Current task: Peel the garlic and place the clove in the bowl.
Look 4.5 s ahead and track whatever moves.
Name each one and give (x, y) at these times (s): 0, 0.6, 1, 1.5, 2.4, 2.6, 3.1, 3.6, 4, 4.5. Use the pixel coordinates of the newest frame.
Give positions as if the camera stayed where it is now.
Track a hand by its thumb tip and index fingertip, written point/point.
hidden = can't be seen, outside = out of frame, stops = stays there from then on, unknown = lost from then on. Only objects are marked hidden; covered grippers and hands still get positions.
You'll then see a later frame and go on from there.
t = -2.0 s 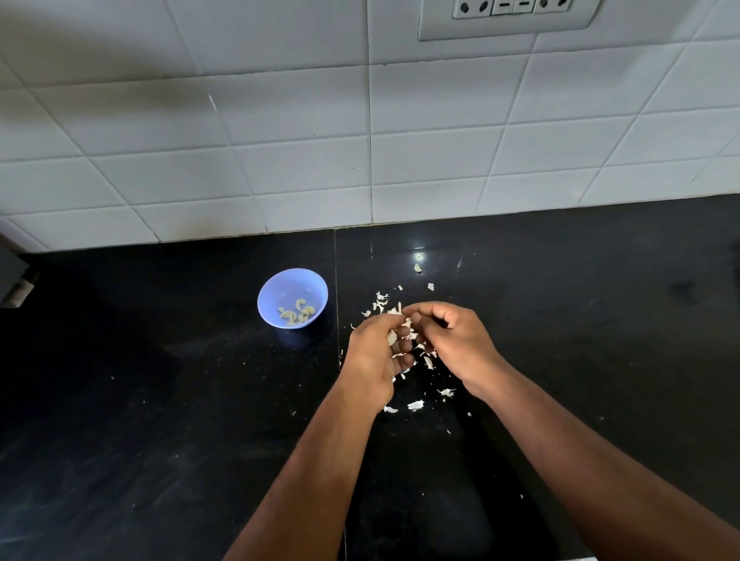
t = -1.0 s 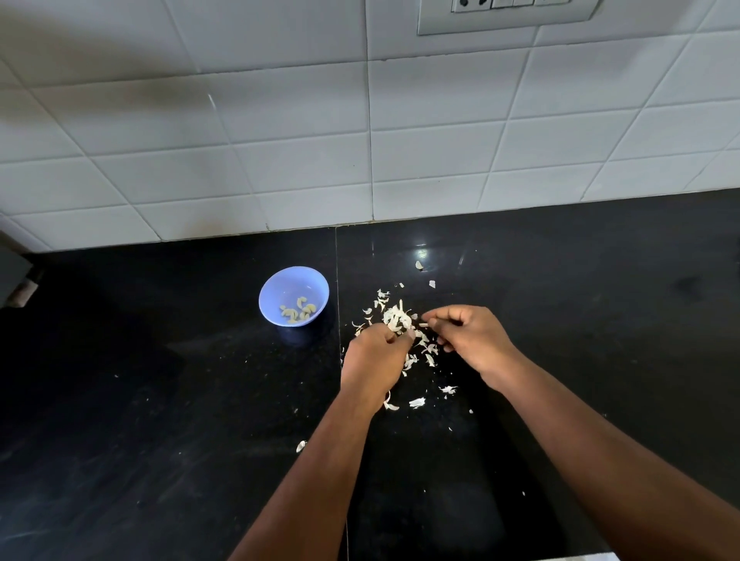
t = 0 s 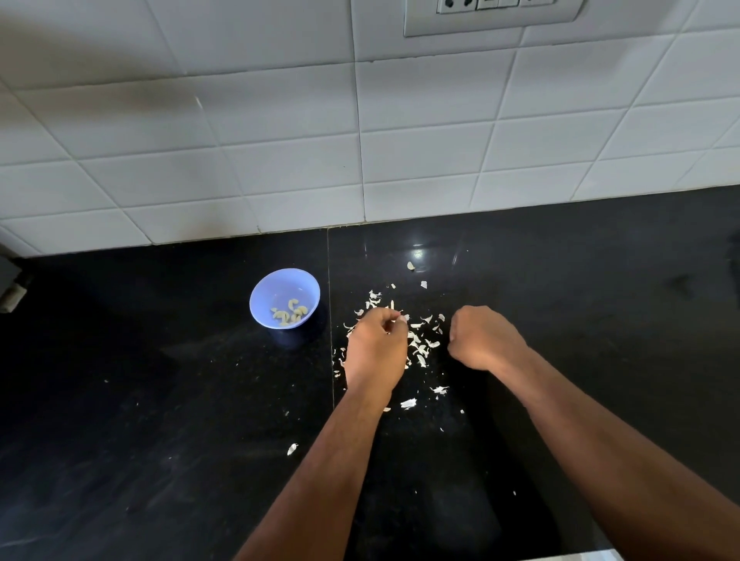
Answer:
left hand: (399, 315)/(402, 314) (412, 313)/(414, 321) (400, 312)/(404, 321) (385, 321)/(387, 340) (403, 315)/(404, 320) (404, 312)/(405, 320) (409, 317)/(411, 326) (397, 323)/(401, 328) (394, 313)/(400, 318) (395, 314)/(401, 318)
right hand: (464, 344)/(456, 345) (417, 314)/(406, 313) (412, 320)/(399, 310) (409, 315)/(403, 305) (413, 319)/(410, 297) (414, 317)/(412, 298) (405, 316)/(412, 307) (420, 323)/(407, 320) (399, 318)/(399, 328) (405, 318)/(398, 322)

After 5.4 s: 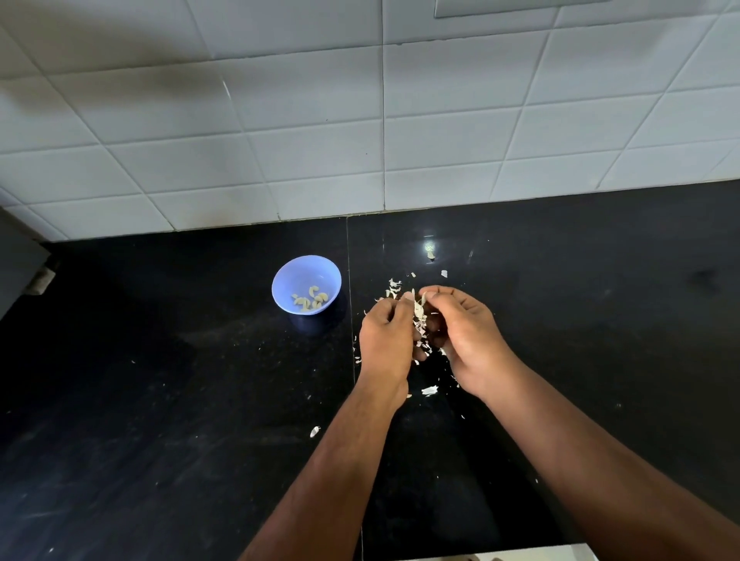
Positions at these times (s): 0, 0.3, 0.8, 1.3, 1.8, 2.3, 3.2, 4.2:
small garlic clove: (423, 300) (426, 297) (424, 303) (417, 311) (430, 308) (310, 292) hidden hidden
small garlic clove: hidden hidden hidden hidden hidden hidden (405, 328) (434, 318)
left hand: (408, 295)/(416, 315) (417, 301)/(423, 300) (414, 305)/(422, 310) (408, 313)/(412, 316) (392, 311)/(397, 338) (351, 331)/(365, 328) (405, 323)/(403, 333) (415, 339)/(423, 336)
right hand: (426, 296)/(415, 297) (432, 295)/(424, 296) (432, 303)/(424, 305) (424, 310)/(411, 313) (437, 301)/(431, 313) (343, 278)/(319, 268) (400, 334)/(404, 327) (431, 327)/(435, 325)

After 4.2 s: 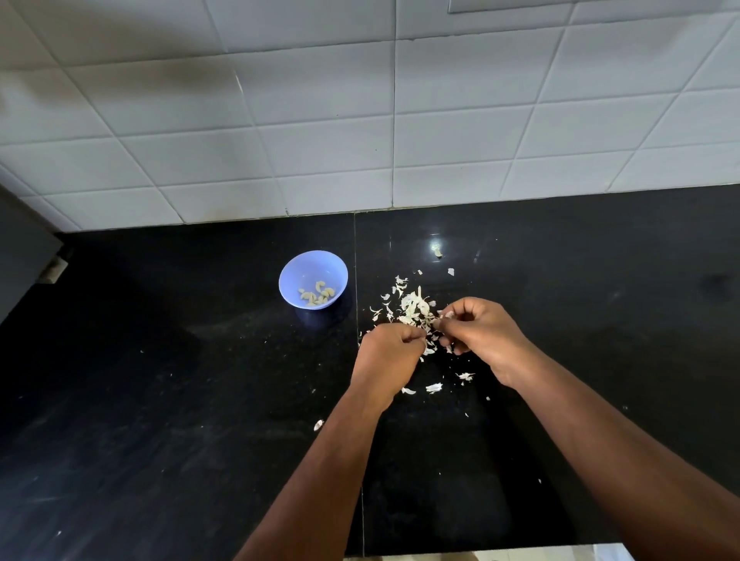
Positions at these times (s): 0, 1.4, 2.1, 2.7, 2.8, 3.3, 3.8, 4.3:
small garlic clove: (439, 316) (462, 303) (435, 300) (431, 296) (433, 294) (431, 305) (422, 305) (429, 296)
left hand: (420, 336)/(428, 333) (413, 303)/(413, 300) (435, 301)/(435, 304) (423, 301)/(430, 307) (422, 303)/(430, 312) (415, 301)/(420, 298) (417, 303)/(425, 312) (411, 294)/(414, 316)
right hand: (437, 325)/(440, 323) (461, 297)/(463, 303) (440, 297)/(431, 298) (435, 302)/(427, 305) (437, 298)/(426, 303) (433, 307)/(431, 313) (430, 311)/(424, 311) (436, 296)/(426, 283)

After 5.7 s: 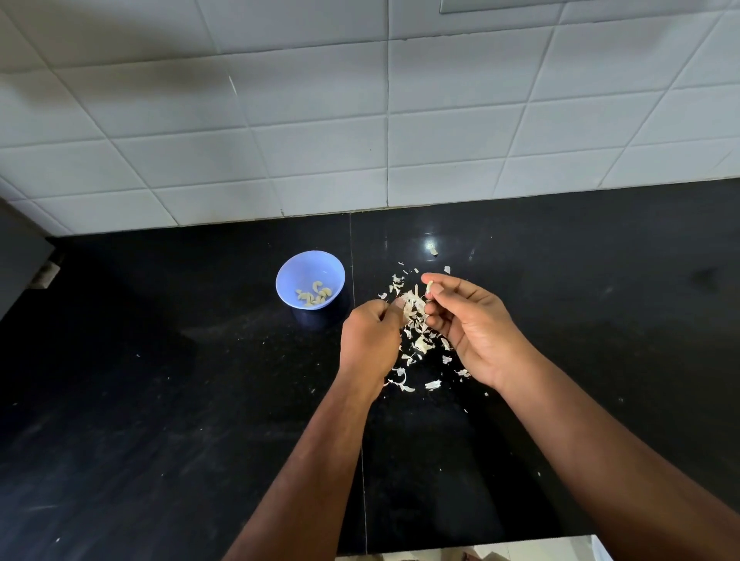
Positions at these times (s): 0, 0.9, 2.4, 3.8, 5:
small garlic clove: (429, 288) (417, 292) (418, 292) (396, 287) (373, 296)
left hand: (398, 302)/(401, 323) (414, 294)/(425, 300) (413, 293)/(419, 293) (394, 293)/(395, 294) (370, 295)/(372, 302)
right hand: (432, 290)/(422, 279) (428, 295)/(416, 293) (420, 295)/(417, 286) (399, 288)/(393, 294) (380, 293)/(368, 301)

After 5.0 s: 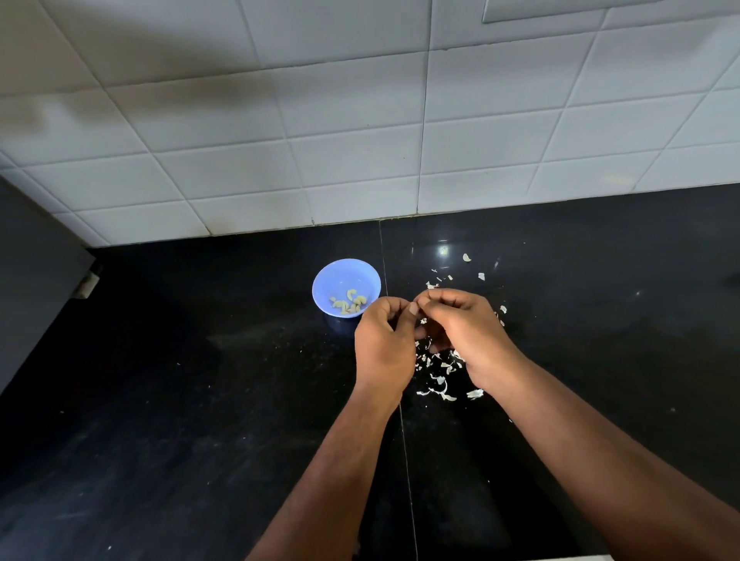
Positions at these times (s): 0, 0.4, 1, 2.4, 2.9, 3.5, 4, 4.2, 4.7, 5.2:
small garlic clove: (416, 304) (408, 301) (415, 304) (432, 306) (432, 311) (435, 306) (429, 307) (431, 305) (362, 286) hidden
left hand: (412, 303)/(415, 311) (396, 296)/(401, 298) (408, 306)/(413, 304) (427, 311)/(430, 311) (425, 309)/(436, 321) (433, 306)/(432, 306) (422, 306)/(438, 320) (426, 305)/(436, 321) (361, 309)/(369, 344) (430, 340)/(418, 348)
right hand: (423, 302)/(412, 310) (423, 317)/(416, 303) (421, 299)/(413, 300) (434, 297)/(429, 281) (437, 311)/(431, 311) (434, 303)/(430, 304) (437, 306)/(433, 305) (435, 300)/(428, 309) (369, 286)/(373, 282) (458, 304)/(437, 297)

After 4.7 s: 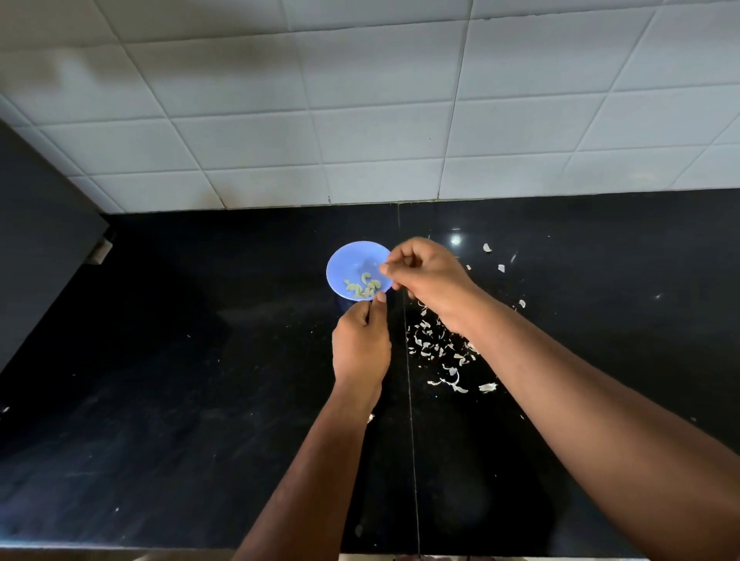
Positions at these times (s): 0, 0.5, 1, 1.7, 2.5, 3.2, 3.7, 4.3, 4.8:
small garlic clove: hidden hidden (478, 336) (492, 316) (500, 288) (503, 285) (502, 288) (492, 289) (479, 291)
left hand: (378, 293)/(383, 329) (447, 330)/(434, 337) (462, 338)/(470, 333) (468, 305)/(477, 314) (498, 292)/(496, 295) (501, 292)/(502, 291) (495, 289)/(501, 291) (475, 290)/(487, 299) (473, 290)/(481, 305)
right hand: (388, 270)/(392, 266) (477, 295)/(456, 286) (483, 340)/(475, 332) (490, 328)/(488, 310) (508, 290)/(505, 280) (511, 287)/(505, 283) (510, 288)/(507, 284) (500, 287)/(489, 291) (486, 290)/(474, 294)

